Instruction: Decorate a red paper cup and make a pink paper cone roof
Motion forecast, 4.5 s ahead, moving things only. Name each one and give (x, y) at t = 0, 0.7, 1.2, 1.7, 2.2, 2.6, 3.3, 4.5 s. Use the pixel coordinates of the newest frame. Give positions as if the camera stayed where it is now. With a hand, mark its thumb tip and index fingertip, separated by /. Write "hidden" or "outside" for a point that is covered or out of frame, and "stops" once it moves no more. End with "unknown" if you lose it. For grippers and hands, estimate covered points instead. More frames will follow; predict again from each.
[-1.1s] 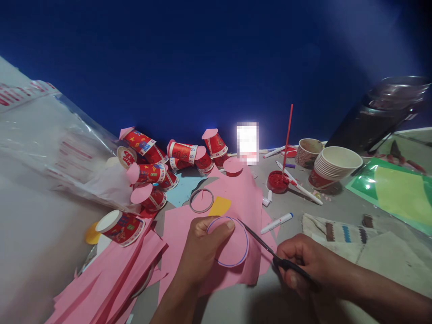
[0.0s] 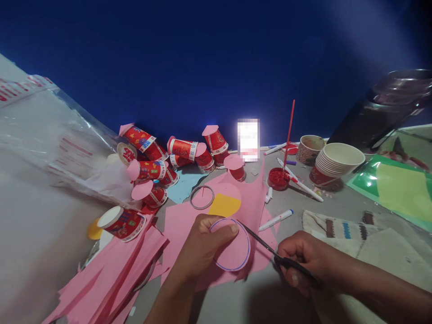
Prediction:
black-handled scissors: (272, 252) (273, 254) (274, 256) (274, 258) (273, 260) (274, 261) (283, 250) (285, 209)
pink paper circle with purple outline: (231, 245) (232, 249) (232, 253) (233, 259) (231, 265) (230, 266) (236, 290) (266, 227)
pink paper sheet with cut edges: (255, 202) (256, 208) (255, 210) (253, 209) (250, 207) (247, 207) (234, 193) (234, 193)
left hand: (238, 225)/(228, 243) (239, 232)/(228, 243) (242, 236)/(223, 249) (242, 237)/(222, 249) (244, 243)/(218, 253) (244, 244)/(218, 255) (249, 258)/(232, 276) (265, 213)/(265, 221)
right hand: (277, 283)/(291, 284) (277, 282)/(291, 286) (279, 289)/(293, 290) (280, 286)/(292, 293) (279, 287)/(295, 298) (283, 294)/(298, 298) (307, 292)/(304, 284) (279, 241)/(281, 231)

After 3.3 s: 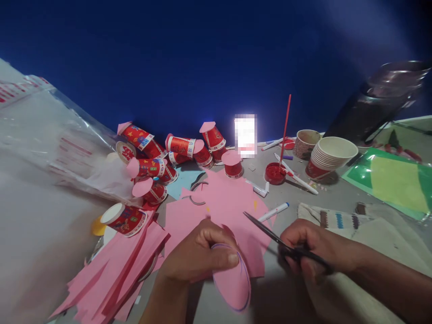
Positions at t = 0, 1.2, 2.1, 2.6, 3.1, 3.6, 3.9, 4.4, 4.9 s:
black-handled scissors: (277, 239) (280, 202) (271, 226) stops
pink paper circle with purple outline: (232, 275) (261, 219) (244, 230) (244, 231) (243, 232) (244, 232) (243, 232) (243, 232) (242, 227)
left hand: (243, 247)/(229, 264) (261, 206)/(261, 214) (250, 213)/(253, 220) (252, 213)/(252, 223) (251, 215)/(251, 224) (252, 216)/(250, 224) (251, 215)/(249, 224) (252, 215)/(249, 224) (247, 210)/(247, 218)
right hand: (296, 275)/(296, 270) (273, 231)/(276, 222) (286, 254)/(286, 254) (279, 257)/(288, 253) (281, 260)/(287, 255) (281, 260)/(289, 256) (279, 259)/(289, 255) (279, 259)/(288, 256) (281, 255)/(288, 259)

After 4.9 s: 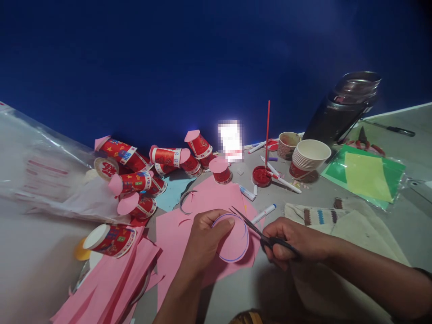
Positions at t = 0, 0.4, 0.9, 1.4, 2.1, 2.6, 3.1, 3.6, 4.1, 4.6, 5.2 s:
pink paper circle with purple outline: (231, 238) (231, 236) (231, 235) (231, 237) (231, 227) (233, 227) (231, 231) (232, 233) (231, 237) stops
left hand: (235, 221)/(236, 228) (234, 219)/(236, 227) (233, 218)/(237, 224) (236, 218)/(234, 227) (229, 209)/(231, 218) (229, 211)/(232, 213) (229, 214)/(231, 212) (231, 217)/(234, 217) (232, 220)/(237, 221) stops
right hand: (269, 261)/(276, 262) (268, 261)/(274, 259) (267, 258)/(274, 260) (270, 261)/(275, 263) (273, 264)/(275, 263) (275, 259)/(274, 260) (266, 252)/(272, 260) (271, 248)/(277, 261) (271, 252)/(276, 258) (271, 256)/(277, 258) (268, 257)/(277, 257)

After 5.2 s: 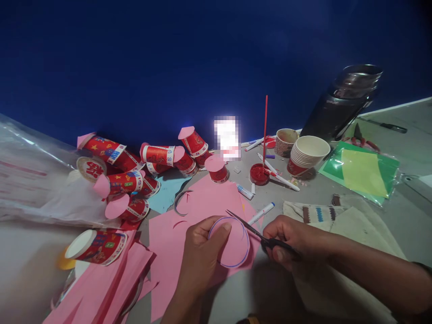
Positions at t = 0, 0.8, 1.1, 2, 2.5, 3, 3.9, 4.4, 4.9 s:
black-handled scissors: (258, 233) (265, 204) (267, 205) (277, 193) (274, 199) (268, 207) (255, 234) (255, 236) (257, 210)
pink paper circle with purple outline: (230, 242) (236, 229) (248, 234) (254, 212) (248, 220) (252, 233) (226, 238) (227, 240) (241, 253)
left hand: (230, 223)/(234, 223) (234, 215)/(237, 212) (247, 221)/(250, 218) (252, 235)/(250, 221) (248, 228)/(248, 225) (242, 226)/(236, 234) (223, 220)/(215, 232) (226, 223)/(218, 235) (245, 233)/(233, 241)
right hand: (269, 260)/(278, 259) (264, 243)/(262, 232) (260, 243)/(262, 230) (261, 215)/(270, 213) (260, 229)/(267, 219) (256, 243)/(265, 231) (271, 264)/(271, 264) (267, 268)/(272, 263) (263, 236)/(265, 245)

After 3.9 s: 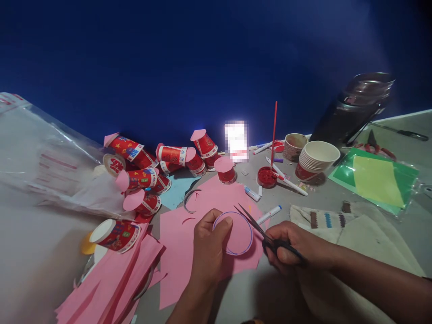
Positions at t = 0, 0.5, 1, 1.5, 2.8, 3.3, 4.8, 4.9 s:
black-handled scissors: (262, 232) (262, 235) (264, 211) (263, 212) (270, 209) (271, 211) (285, 195) (288, 200)
pink paper circle with purple outline: (234, 234) (234, 237) (247, 250) (236, 231) (229, 222) (238, 224) (254, 217) (255, 217)
left hand: (231, 217)/(223, 228) (233, 221)/(225, 231) (251, 231)/(240, 238) (236, 215)/(228, 226) (228, 206)/(225, 215) (236, 210)/(233, 218) (251, 230)/(253, 218) (252, 228)/(254, 220)
right hand: (276, 259)/(276, 264) (273, 265)/(277, 263) (269, 234)/(271, 245) (264, 231)/(272, 244) (264, 239)/(265, 230) (266, 243)/(264, 234) (270, 223)/(269, 208) (271, 225)/(267, 205)

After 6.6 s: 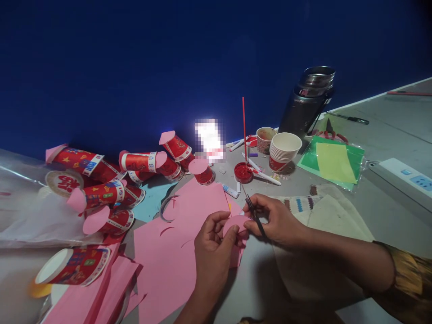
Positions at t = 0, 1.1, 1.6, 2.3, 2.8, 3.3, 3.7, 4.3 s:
black-handled scissors: (251, 206) (249, 204) (250, 202) (244, 201) (244, 202) (244, 202) (249, 201) (250, 200)
pink paper circle with purple outline: (237, 226) (239, 230) (241, 229) (237, 226) (237, 228) (238, 231) (243, 234) (244, 233)
left hand: (238, 225)/(228, 217) (243, 228)/(233, 219) (241, 226)/(239, 233) (237, 221)/(235, 234) (239, 223)/(236, 237) (238, 225)/(234, 240) (250, 235)/(246, 240) (247, 241)/(244, 243)
right hand: (247, 224)/(248, 215) (245, 226)/(246, 217) (246, 227)/(245, 218) (247, 232)/(246, 219) (248, 232)/(248, 221) (247, 235)/(247, 224) (248, 231)/(247, 220) (247, 229)/(248, 219)

